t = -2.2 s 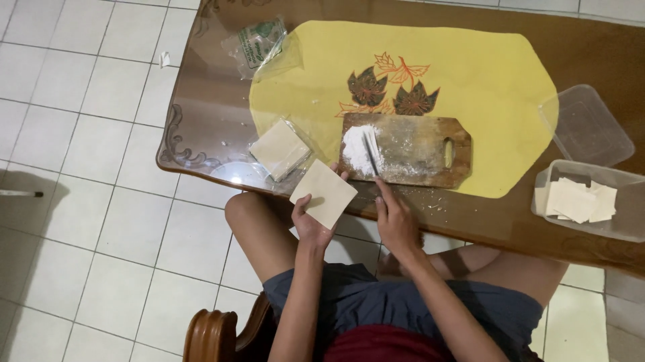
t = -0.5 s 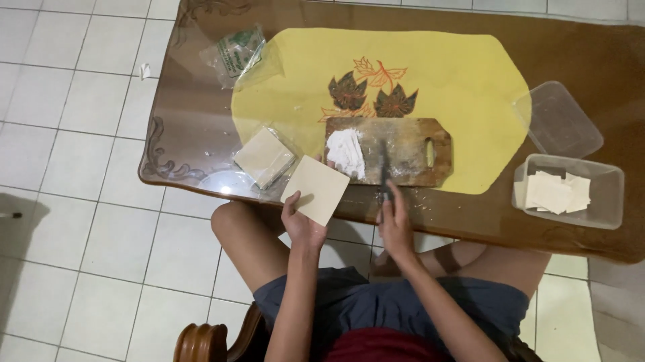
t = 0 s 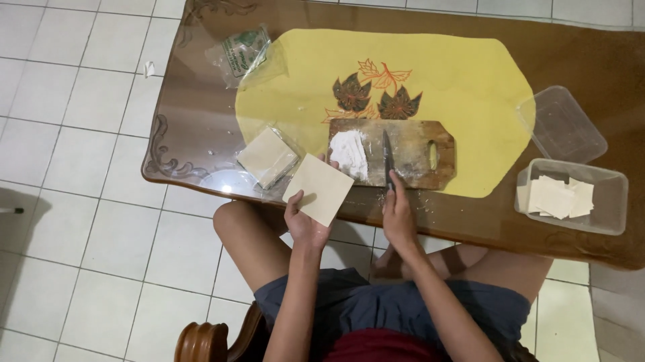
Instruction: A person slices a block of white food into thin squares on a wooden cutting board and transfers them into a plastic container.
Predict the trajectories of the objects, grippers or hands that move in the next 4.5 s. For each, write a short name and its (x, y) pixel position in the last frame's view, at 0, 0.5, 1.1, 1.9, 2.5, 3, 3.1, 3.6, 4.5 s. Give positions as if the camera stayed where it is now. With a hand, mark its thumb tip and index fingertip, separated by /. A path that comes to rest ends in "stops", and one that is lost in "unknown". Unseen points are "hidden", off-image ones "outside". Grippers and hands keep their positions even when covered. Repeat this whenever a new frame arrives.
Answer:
black-handled kitchen knife: (389, 167) (382, 161) (383, 180) (401, 185) (411, 200) (400, 196) (380, 186) (375, 178) (367, 190)
stack of square white dough sheets: (319, 189) (323, 190) (334, 195) (333, 194) (328, 193) (327, 193) (329, 192) (328, 191) (355, 182)
left hand: (305, 186)/(313, 158) (306, 193)/(316, 161) (321, 191)/(331, 165) (321, 194)/(331, 165) (314, 190)/(326, 162) (311, 191)/(323, 161) (310, 184)/(325, 162) (317, 178)/(327, 164) (350, 178)/(362, 159)
right hand: (393, 194)/(392, 174) (387, 186)/(383, 166) (397, 208)/(392, 186) (405, 217)/(405, 194) (415, 236)/(416, 212) (405, 228)/(404, 203) (387, 218)/(385, 195) (382, 209)/(381, 188) (384, 213)/(369, 193)

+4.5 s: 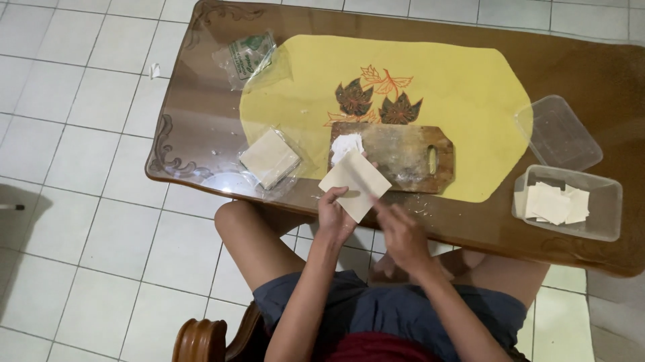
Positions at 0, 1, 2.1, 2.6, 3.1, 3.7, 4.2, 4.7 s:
black-handled kitchen knife: (367, 193) (353, 187) (363, 176) (388, 145) (432, 104) (375, 182) (340, 185) (344, 183)
stack of square white dough sheets: (355, 185) (341, 180) (331, 166) (348, 156) (371, 139) (350, 170) (327, 175) (326, 174)
left hand: (350, 180)/(362, 162) (337, 177)/(347, 166) (332, 155)/(341, 148) (345, 162)/(351, 155) (336, 159)/(341, 147) (341, 176)/(349, 163) (328, 177)/(334, 167) (330, 172)/(333, 164)
right hand: (383, 215)/(368, 195) (373, 209)/(360, 191) (379, 206)/(372, 184) (370, 172)/(386, 158) (400, 139)/(427, 127) (378, 205)/(384, 194) (361, 202)/(353, 190) (362, 201)/(356, 193)

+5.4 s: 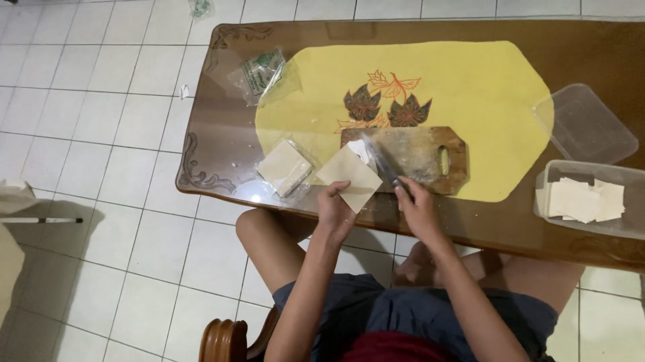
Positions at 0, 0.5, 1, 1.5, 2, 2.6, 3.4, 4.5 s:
black-handled kitchen knife: (386, 168) (374, 178) (358, 194) (364, 180) (363, 179) (362, 186) (458, 181) (437, 169)
stack of square white dough sheets: (350, 178) (350, 180) (340, 181) (337, 182) (335, 182) (339, 183) (422, 177) (409, 164)
left hand: (350, 181)/(353, 171) (350, 183)/(354, 174) (340, 182)/(349, 173) (338, 183)/(340, 171) (335, 182)/(337, 171) (339, 184)/(343, 174) (404, 176)/(404, 144) (404, 192)/(410, 177)
right hand: (399, 187)/(398, 179) (386, 192)/(383, 178) (371, 206)/(364, 190) (377, 200)/(372, 184) (375, 197)/(371, 184) (378, 209)/(368, 190) (459, 200)/(472, 178) (430, 194)/(444, 175)

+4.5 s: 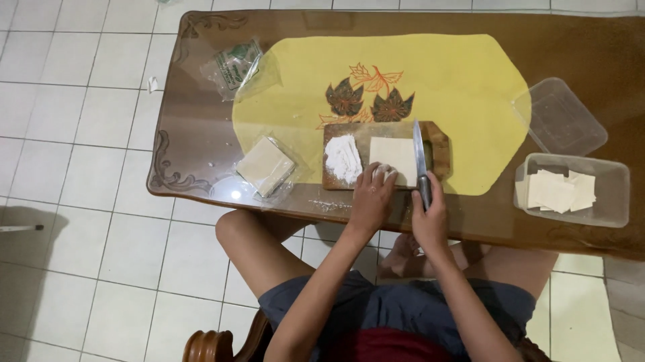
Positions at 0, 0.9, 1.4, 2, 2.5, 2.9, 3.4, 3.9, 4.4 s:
black-handled kitchen knife: (421, 166) (395, 164) (394, 166) (392, 166) (393, 168) (393, 166) (393, 164) (393, 168) (392, 163)
left hand: (389, 190)/(395, 174) (391, 171)/(390, 151) (392, 170)/(390, 154) (395, 170)/(390, 162) (394, 169)/(389, 154) (393, 166)/(388, 156) (387, 165)/(389, 155) stops
right hand: (415, 191)/(428, 172) (394, 203)/(395, 170) (395, 206)/(396, 173) (391, 206)/(393, 171) (395, 208)/(396, 173) (393, 208)/(395, 172) (396, 196)/(397, 166) (395, 208)/(397, 176) (395, 200)/(396, 165)

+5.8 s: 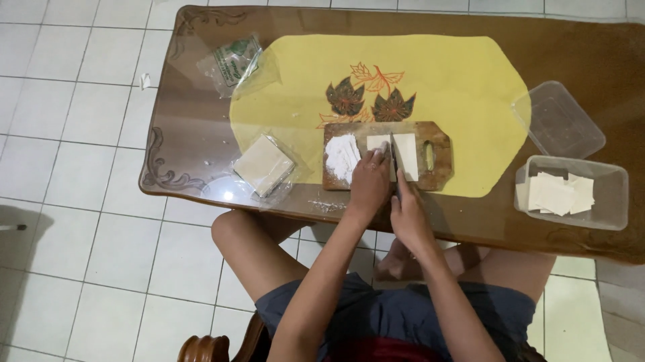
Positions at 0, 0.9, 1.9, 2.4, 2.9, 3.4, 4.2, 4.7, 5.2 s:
black-handled kitchen knife: (395, 167) (395, 169) (395, 178) (395, 178) (395, 176) (396, 173) (396, 190) (396, 197) (398, 190)
left hand: (386, 168)/(391, 158) (388, 167)/(391, 158) (384, 170)/(390, 150) (386, 185)/(387, 164) stops
right hand: (397, 196)/(401, 166) (395, 202)/(399, 173) (396, 220)/(400, 188) (394, 217)/(399, 182) (396, 216)/(400, 181) (395, 213)/(399, 179) (397, 231)/(400, 199) (399, 239)/(404, 206) (398, 230)/(403, 200)

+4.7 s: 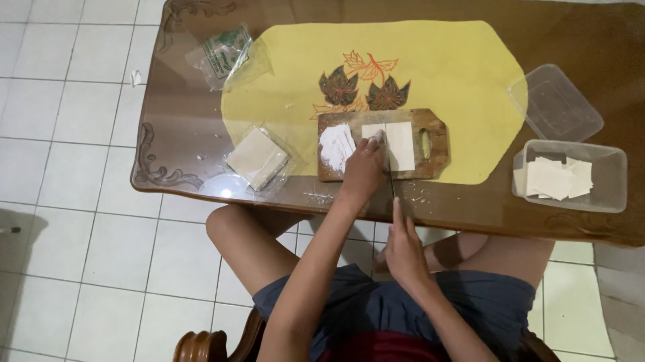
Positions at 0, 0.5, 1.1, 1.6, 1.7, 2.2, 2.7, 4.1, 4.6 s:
black-handled kitchen knife: (392, 188) (394, 181) (392, 175) (391, 182) (391, 174) (391, 172) (398, 205) (425, 192) (425, 189)
stack of square white dough sheets: (388, 147) (389, 148) (389, 148) (388, 148) (389, 148) (389, 144) (390, 144) (403, 161) (400, 147)
left hand: (380, 172)/(382, 153) (383, 173)/(383, 146) (385, 175)/(384, 151) (383, 179)/(383, 154) (381, 176)/(383, 153) (379, 180)/(385, 148) (392, 175)/(385, 141) (400, 147)/(412, 142) (396, 140)/(400, 126)
right hand: (395, 231)/(400, 197) (395, 221)/(399, 191) (392, 213)/(396, 184) (390, 222)/(395, 191) (392, 212)/(396, 179) (391, 215)/(396, 181) (395, 243)/(405, 213) (424, 230)/(429, 200) (422, 231)/(428, 200)

